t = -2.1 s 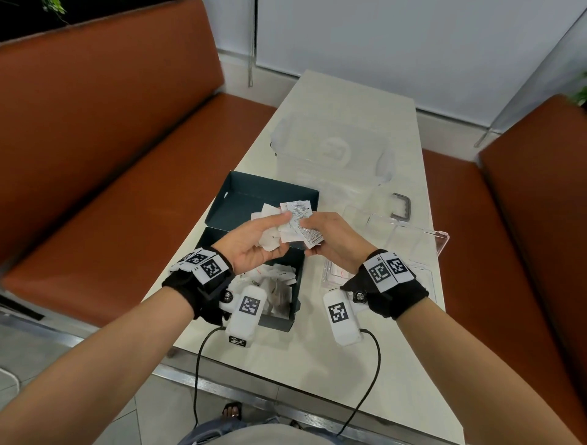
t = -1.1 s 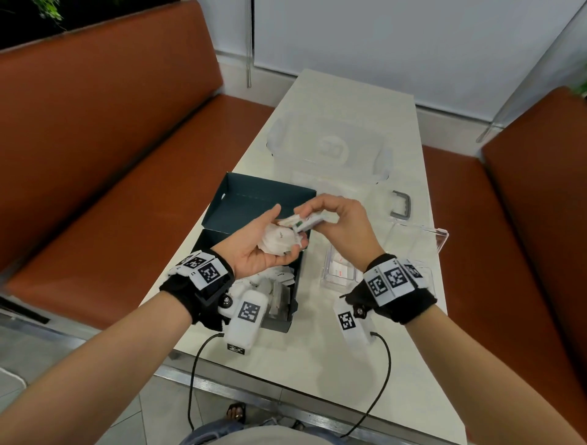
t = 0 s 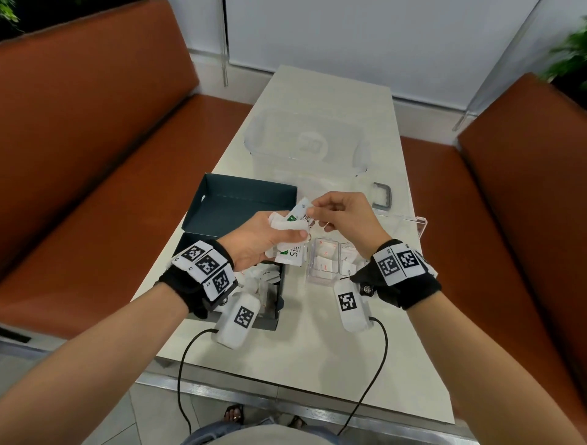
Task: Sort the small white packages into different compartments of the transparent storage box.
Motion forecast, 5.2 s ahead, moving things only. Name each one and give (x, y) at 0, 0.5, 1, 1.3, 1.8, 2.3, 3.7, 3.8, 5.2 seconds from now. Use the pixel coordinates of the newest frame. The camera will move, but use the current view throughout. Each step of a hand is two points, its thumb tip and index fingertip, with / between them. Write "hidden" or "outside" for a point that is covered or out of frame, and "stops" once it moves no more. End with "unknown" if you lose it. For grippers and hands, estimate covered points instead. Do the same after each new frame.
bunch of small white packets: (285, 231) (304, 231) (316, 238) (314, 241) (314, 244) (318, 238) (326, 234) (327, 234) (314, 244)
white and green Stevia packet: (300, 211) (376, 218) (375, 267) (374, 270) (371, 267) (378, 272) stops
small white packet: hidden hidden hidden hidden hidden hidden (353, 232) (353, 231) (350, 264)
white and green Stevia packet: (291, 252) (309, 251) (319, 257) (317, 261) (318, 263) (323, 258) (343, 252) (343, 250) (330, 255)
left hand: (306, 237)/(311, 224) (323, 233)/(330, 225) (334, 239)/(340, 232) (332, 245)/(338, 236) (332, 247)/(338, 238) (339, 239)/(341, 229) (349, 237)/(346, 229) (352, 232)/(349, 228) (334, 254)/(336, 237)
right hand: (308, 211)/(310, 209) (386, 210)/(386, 209) (379, 266)/(377, 262) (379, 259)/(376, 258) (375, 271)/(370, 267) (398, 217)/(390, 216) (360, 225)/(356, 220) (357, 229)/(354, 227) (348, 258)/(344, 256)

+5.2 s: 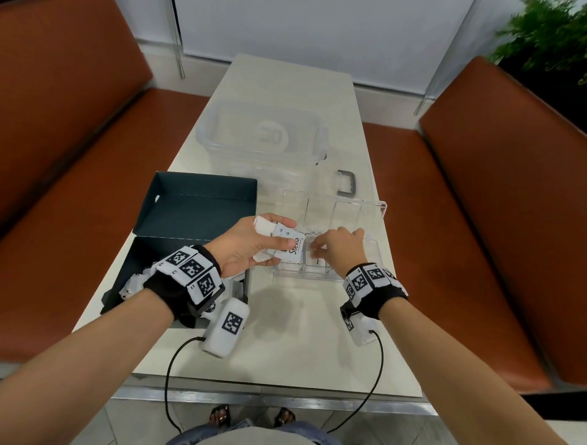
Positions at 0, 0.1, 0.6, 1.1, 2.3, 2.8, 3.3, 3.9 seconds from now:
bunch of small white packets: (273, 237) (274, 238) (274, 238) (275, 236) (301, 227) (293, 229) (290, 231) (293, 238)
white and green Stevia packet: (290, 247) (291, 248) (291, 247) (293, 245) (325, 238) (344, 244) (338, 258) (337, 259)
left hand: (293, 245)/(295, 227) (293, 246)/(296, 227) (294, 245)/(296, 228) (297, 242)/(296, 224) (324, 236)/(324, 213) (313, 231)/(312, 213) (309, 234)/(309, 216) (303, 214)/(307, 217)
right hand: (313, 248)/(309, 246) (314, 245)/(311, 240) (312, 261)/(309, 258) (310, 218)/(303, 221) (332, 223)/(329, 217) (350, 230)/(347, 233) (340, 246)/(336, 243) (339, 252)/(335, 252)

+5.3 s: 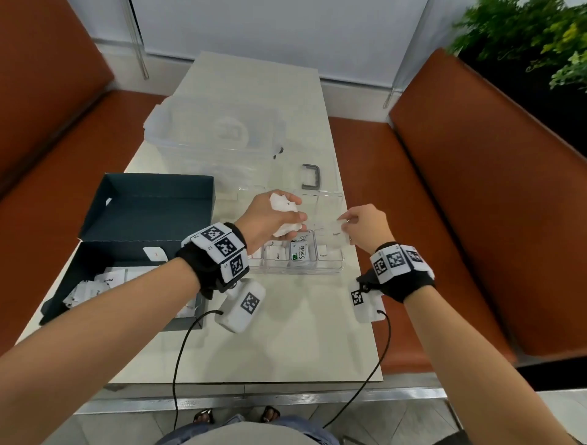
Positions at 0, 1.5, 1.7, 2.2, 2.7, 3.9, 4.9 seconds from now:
bunch of small white packets: (285, 214) (280, 220) (267, 211) (272, 210) (277, 218) (277, 219) (291, 214)
small white packet: (336, 229) hidden (324, 251) (324, 251) hidden hidden hidden
small white packet: hidden (290, 217) (295, 213) (299, 208) (336, 230) (325, 248) (327, 250)
left hand: (307, 220)/(301, 203) (287, 225)/(290, 207) (292, 219)/(287, 203) (298, 218)/(294, 206) (291, 211)/(290, 209) (271, 227)/(285, 207) (300, 220)/(301, 207)
right hand: (347, 222)/(339, 221) (304, 204)/(295, 199) (286, 207)/(280, 201) (309, 205)/(312, 196) (340, 223)/(333, 222) (330, 243)/(324, 244) (339, 207)/(337, 207)

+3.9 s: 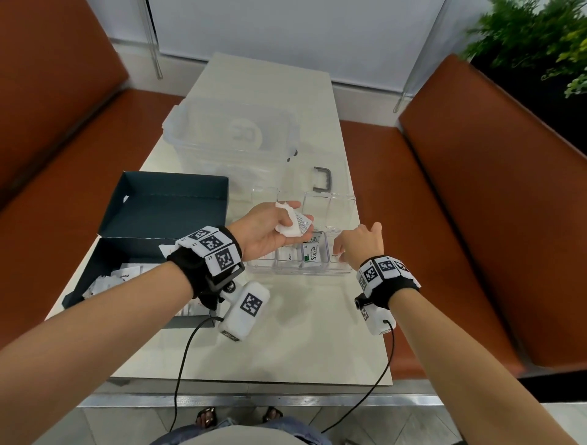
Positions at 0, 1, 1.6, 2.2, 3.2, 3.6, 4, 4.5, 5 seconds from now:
bunch of small white packets: (293, 221) (305, 216) (300, 221) (294, 220) (301, 232) hidden hidden hidden hidden
small white packet: hidden (346, 223) (338, 246) hidden hidden hidden hidden hidden hidden
white and green Stevia packet: hidden hidden hidden hidden (309, 221) (301, 219) (313, 245) (308, 251) (309, 251)
left hand: (286, 228)/(300, 209) (315, 223)/(316, 210) (311, 225)/(310, 212) (304, 223)/(305, 211) (298, 237)/(317, 219) (298, 219)/(312, 229) (288, 235)/(292, 237) (274, 255)/(281, 250) (271, 257)/(278, 253)
right hand: (342, 247)/(336, 247) (353, 211)/(350, 211) (348, 233)/(342, 235) (341, 231)/(333, 234) (308, 214)/(304, 214) (312, 213)/(309, 211) (321, 233)/(322, 230) (319, 247)/(314, 242) (318, 254)/(313, 247)

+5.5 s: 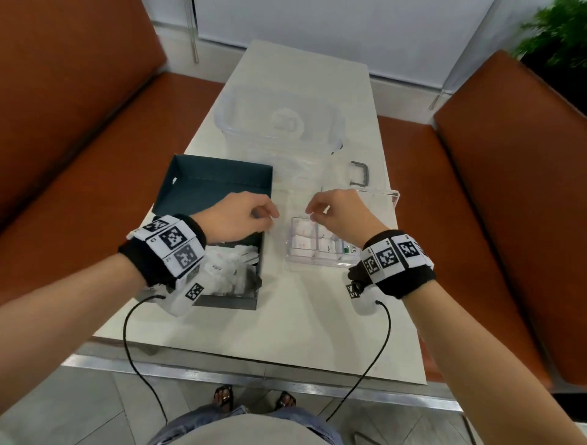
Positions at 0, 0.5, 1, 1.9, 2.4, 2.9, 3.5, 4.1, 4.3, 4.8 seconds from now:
bunch of small white packets: hidden hidden hidden (197, 250) (184, 219) (206, 211) (223, 219) (270, 212) (279, 209) (286, 212)
small white packet: hidden hidden hidden (214, 237) (228, 214) (221, 203) (241, 218) (299, 214) (309, 214) (313, 214)
left hand: (274, 221)/(280, 218) (192, 270)/(196, 249) (199, 290)/(214, 256) (195, 250)/(187, 242) (179, 208)/(183, 213) (205, 205)/(217, 197) (239, 219)/(242, 214) (292, 223)/(288, 208) (301, 215)/(297, 204) (307, 216)/(303, 204)
right hand: (313, 213)/(308, 213) (241, 283)/(226, 258) (246, 293)/(231, 254) (218, 247)/(230, 253) (235, 215)/(230, 212) (221, 211)/(227, 204) (242, 227)/(250, 214) (298, 214)/(301, 204) (314, 213)/(315, 199) (316, 209)/(320, 201)

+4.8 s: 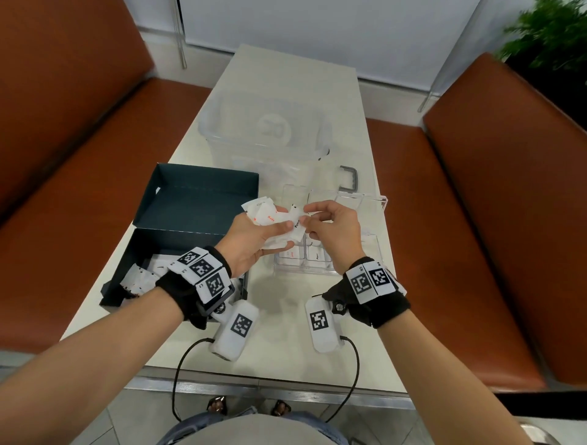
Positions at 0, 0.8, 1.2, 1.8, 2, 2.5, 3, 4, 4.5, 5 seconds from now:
bunch of small white packets: (270, 221) (261, 220) (260, 222) (256, 223) (255, 225) (263, 228) (259, 223) (242, 217) (238, 221) (241, 224)
small white packet: (297, 223) (323, 239) (314, 249) (314, 251) (313, 252) (314, 255) (314, 255) (314, 255) hidden hidden
white packet with red print: hidden hidden hidden hidden hidden (292, 236) (292, 225) (296, 235) (289, 248) (288, 248)
left hand: (292, 225)/(287, 213) (281, 224)/(278, 213) (279, 226)/(276, 215) (275, 227)/(272, 216) (272, 217)/(273, 217) (284, 233)/(288, 222) (285, 228)/(281, 217) (269, 221)/(265, 208) (265, 224)/(260, 213) (258, 211)/(263, 214)
right hand: (301, 217)/(305, 209) (322, 229)/(321, 228) (319, 245)/(316, 246) (312, 256)/(310, 251) (313, 253)/(312, 251) (291, 226)/(292, 219) (306, 224)/(306, 224) (303, 221)/(301, 220) (299, 226)/(296, 226) (291, 215)/(289, 214)

